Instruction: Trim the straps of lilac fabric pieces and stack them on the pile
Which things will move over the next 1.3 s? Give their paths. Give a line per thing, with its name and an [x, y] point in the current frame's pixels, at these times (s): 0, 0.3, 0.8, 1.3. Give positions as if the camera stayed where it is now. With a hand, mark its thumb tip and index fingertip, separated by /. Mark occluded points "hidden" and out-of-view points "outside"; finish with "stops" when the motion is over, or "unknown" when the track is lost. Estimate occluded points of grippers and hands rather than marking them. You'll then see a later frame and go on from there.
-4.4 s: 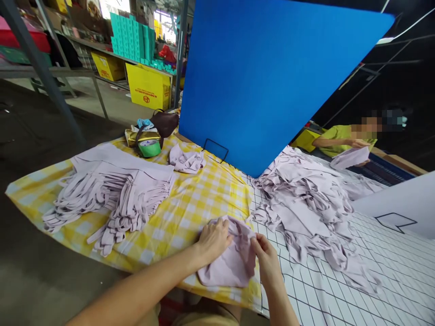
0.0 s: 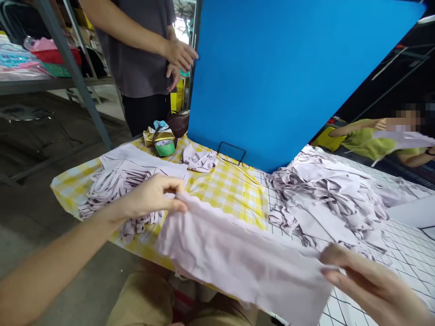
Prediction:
lilac fabric piece with straps: [245, 261] [225, 236] [225, 223] [225, 222]
left hand: [191, 209]/[175, 204] [201, 202]/[203, 198] [197, 191]/[203, 181] [201, 218]/[207, 204]
right hand: [306, 253]/[307, 258] [258, 223]/[261, 226] [257, 213]/[257, 209] [250, 236]/[251, 222]

